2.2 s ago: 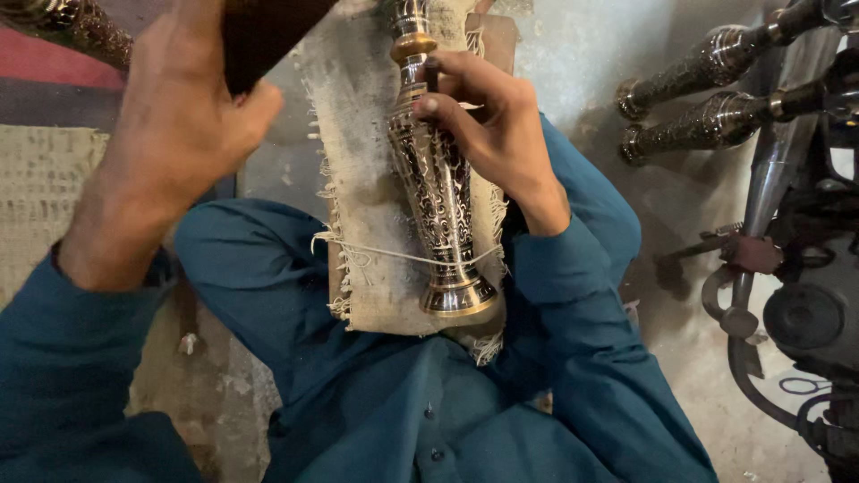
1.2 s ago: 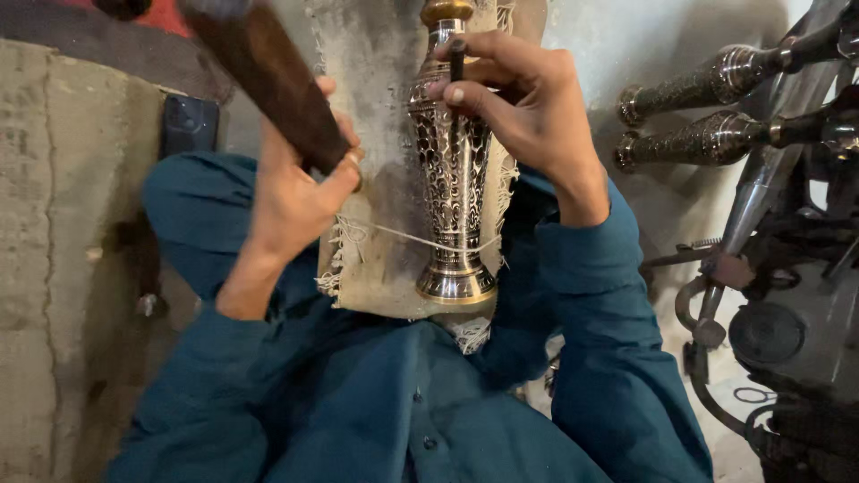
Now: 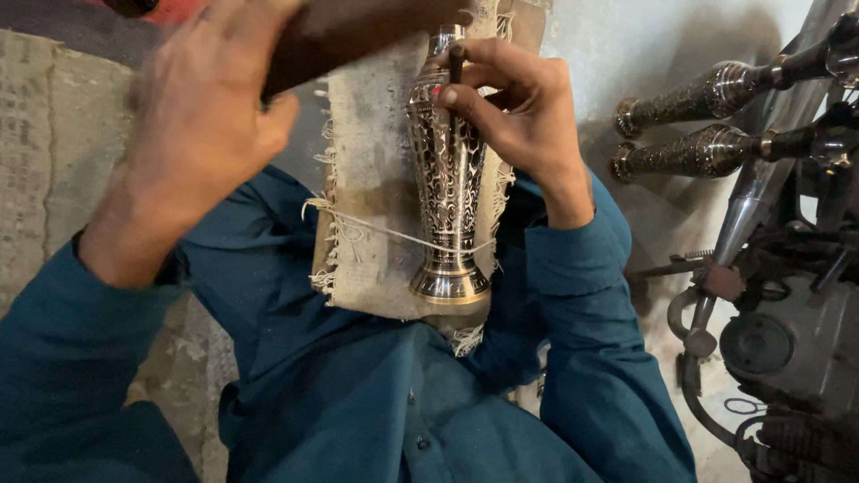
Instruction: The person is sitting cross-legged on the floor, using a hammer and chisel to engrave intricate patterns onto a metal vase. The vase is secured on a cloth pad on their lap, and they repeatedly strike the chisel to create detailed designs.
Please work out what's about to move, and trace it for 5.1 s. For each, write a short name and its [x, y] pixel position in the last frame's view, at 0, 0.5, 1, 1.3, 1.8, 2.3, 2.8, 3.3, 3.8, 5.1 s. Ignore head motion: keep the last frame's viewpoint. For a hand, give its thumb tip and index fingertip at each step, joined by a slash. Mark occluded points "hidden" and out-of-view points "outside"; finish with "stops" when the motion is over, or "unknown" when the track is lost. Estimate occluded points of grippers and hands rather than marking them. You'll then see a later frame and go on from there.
dark wooden mallet stick: [315, 40] [319, 33] [310, 33] [318, 19] [303, 12] [304, 58] [260, 73] [305, 87] [307, 82] [283, 65]
small metal chisel: [455, 72] [453, 73] [453, 72] [452, 74] [458, 67] [432, 71] [450, 84] [435, 83] [434, 82] [428, 85]
left hand: [290, 92]/outside [291, 92]/[309, 2] [289, 65]/outside [291, 75]/outside [297, 65]/outside [280, 99]/[297, 13] [342, 149]/[308, 77] [303, 147]/[278, 73] [301, 132]/[289, 37] [291, 113]/[265, 21]
right hand: [445, 93]/[445, 53] [447, 94]/[449, 55] [450, 92]/[447, 53] [449, 93]/[444, 58] [450, 87]/[451, 55] [441, 93]/[436, 64] [450, 107]/[440, 68] [436, 103]/[431, 63] [434, 102]/[428, 66] [430, 107]/[427, 66]

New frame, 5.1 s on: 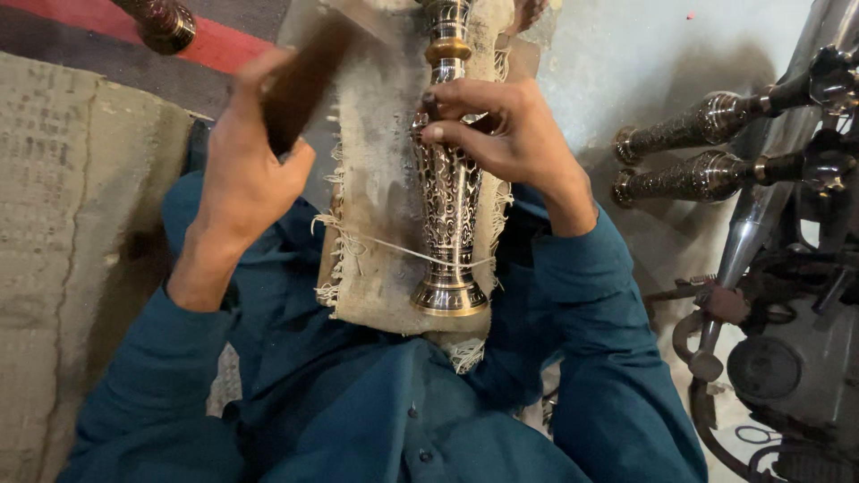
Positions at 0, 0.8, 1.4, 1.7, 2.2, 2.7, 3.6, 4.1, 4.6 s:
dark wooden mallet stick: [298, 94] [320, 102] [317, 105] [306, 109] [217, 90] [275, 139] [317, 133] [314, 136] [293, 127]
small metal chisel: [431, 113] [434, 105] [429, 101] [414, 107] [470, 100] [424, 119] [415, 119] stops
left hand: [304, 138]/[284, 56] [300, 144]/[314, 60] [287, 144]/[306, 63] [294, 144]/[294, 65] [301, 152]/[243, 85] [310, 201]/[286, 162] [325, 181]/[298, 102] [302, 174]/[301, 104] [302, 163]/[277, 96]
right hand: [433, 133]/[430, 95] [433, 123]/[426, 90] [427, 115]/[431, 77] [415, 127]/[407, 94] [466, 118]/[456, 85] [422, 138]/[422, 102] [419, 140]/[415, 107] [418, 144]/[419, 114] [420, 141]/[411, 104]

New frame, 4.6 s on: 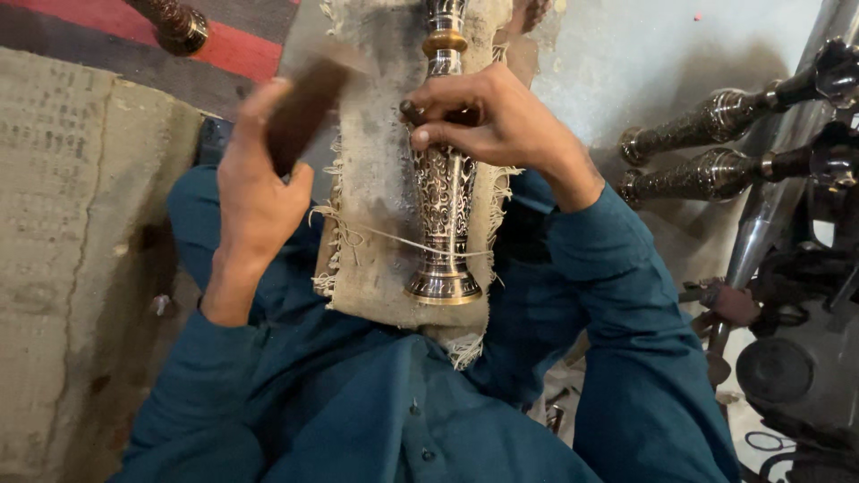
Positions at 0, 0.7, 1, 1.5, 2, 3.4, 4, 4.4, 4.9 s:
dark wooden mallet stick: [295, 121] [271, 110] [321, 122] [320, 128] [312, 131] [298, 197] [311, 188] [319, 166] [352, 66]
small metal chisel: [412, 117] [410, 115] [411, 108] [407, 104] [401, 112] [529, 160] [473, 141] [469, 135] [474, 133]
left hand: [305, 157]/[279, 89] [302, 141]/[269, 87] [305, 161]/[306, 89] [313, 170]/[307, 98] [303, 169]/[298, 98] [472, 306]/[492, 293] [357, 208]/[352, 177] [322, 206]/[316, 160] [323, 109]/[351, 13]
right hand: [420, 136]/[411, 100] [416, 139]/[409, 104] [419, 134]/[414, 115] [412, 125]/[413, 97] [407, 139]/[402, 108] [523, 168]/[527, 153] [457, 154]/[465, 134] [459, 145]/[471, 115] [463, 140]/[475, 116]

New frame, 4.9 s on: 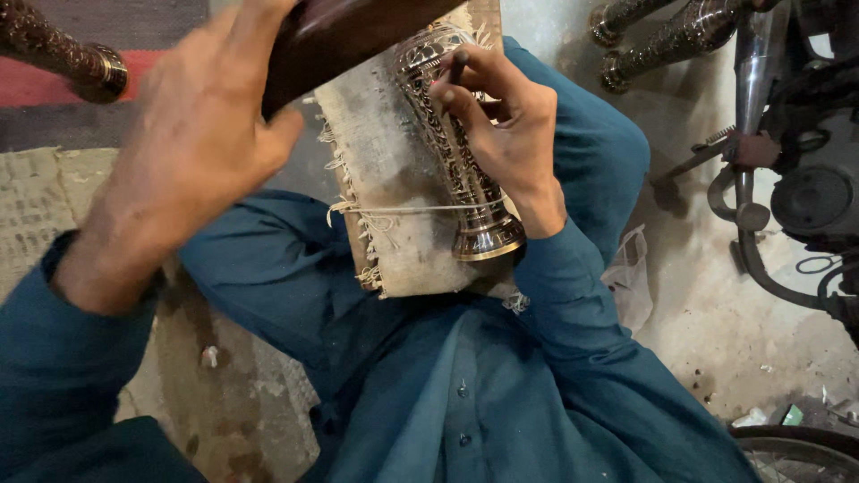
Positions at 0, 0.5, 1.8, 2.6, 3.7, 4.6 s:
dark wooden mallet stick: [315, 47] [304, 50] [305, 46] [271, 37] [312, 47] [273, 36]
left hand: [298, 107]/outside [270, 77]/outside [264, 69]/[290, 3] [254, 43]/outside [303, 99]/[304, 1] [286, 75]/[270, 13]

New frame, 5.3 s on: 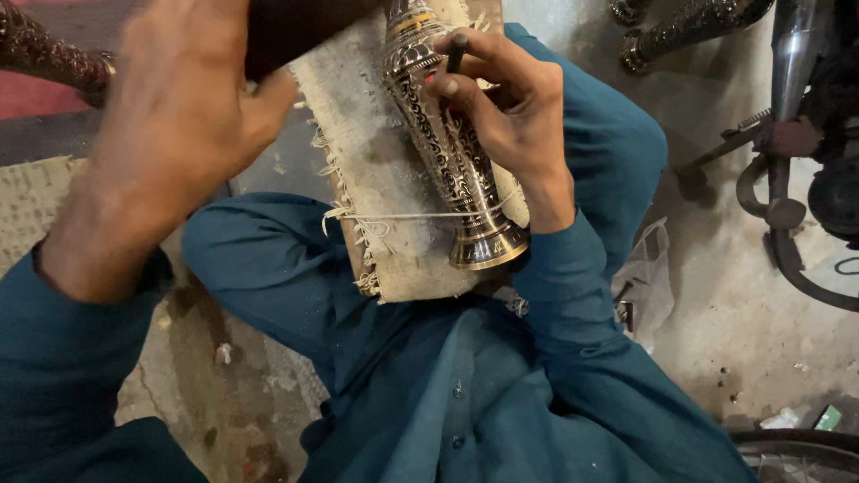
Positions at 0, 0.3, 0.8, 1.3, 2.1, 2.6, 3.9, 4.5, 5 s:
dark wooden mallet stick: [282, 30] [279, 30] [272, 27] [269, 25] [307, 211] [307, 211] [307, 211] [311, 215] [259, 162]
small metal chisel: [452, 62] [450, 67] [451, 62] [452, 63] [580, 74] [568, 68] [606, 78] [486, 68] [447, 78]
left hand: [241, 74]/[258, 6] [257, 75]/[259, 7] [244, 63]/outside [266, 51]/outside [305, 304]/[122, 205] outside/[148, 477] [246, 417]/[175, 341] [316, 252]/[303, 209] [310, 223]/[278, 172]
right hand: [446, 77]/[445, 40] [445, 78]/[445, 50] [441, 77]/[440, 36] [445, 82]/[440, 44] [584, 72]/[583, 54] [568, 65]/[572, 47] [607, 65]/[610, 54] [478, 87]/[475, 61] [443, 94]/[438, 63]

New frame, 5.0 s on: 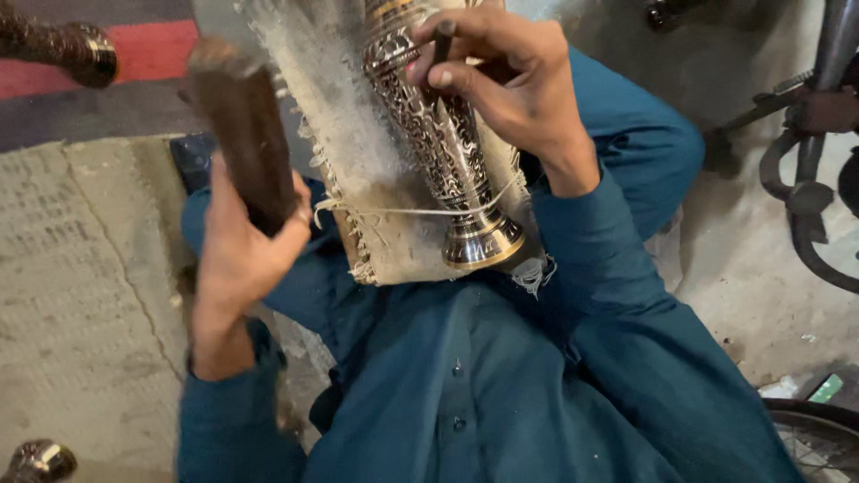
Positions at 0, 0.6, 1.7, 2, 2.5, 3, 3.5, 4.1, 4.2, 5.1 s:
dark wooden mallet stick: [248, 148] [239, 55] [260, 30] [248, 5] [256, 22] [255, 10] outside [209, 122] [199, 126] [210, 78]
small metal chisel: [440, 54] [424, 48] [416, 50] [418, 51] [415, 51] [439, 50] [438, 55] [431, 40] [419, 36] [396, 42]
left hand: [306, 207]/[269, 157] [224, 102]/outside [225, 71]/outside [236, 71]/outside [232, 82]/outside [239, 87]/outside [235, 19]/outside [318, 154]/[267, 106] [314, 155]/[262, 117] [247, 121]/[186, 19]
right hand: [437, 71]/[430, 37] [419, 68]/[418, 31] [414, 68]/[414, 37] [413, 69]/[405, 29] [417, 70]/[416, 42] [433, 66]/[428, 29] [430, 75]/[433, 27] [440, 65]/[430, 23] [421, 61]/[411, 21] [404, 68]/[397, 26]

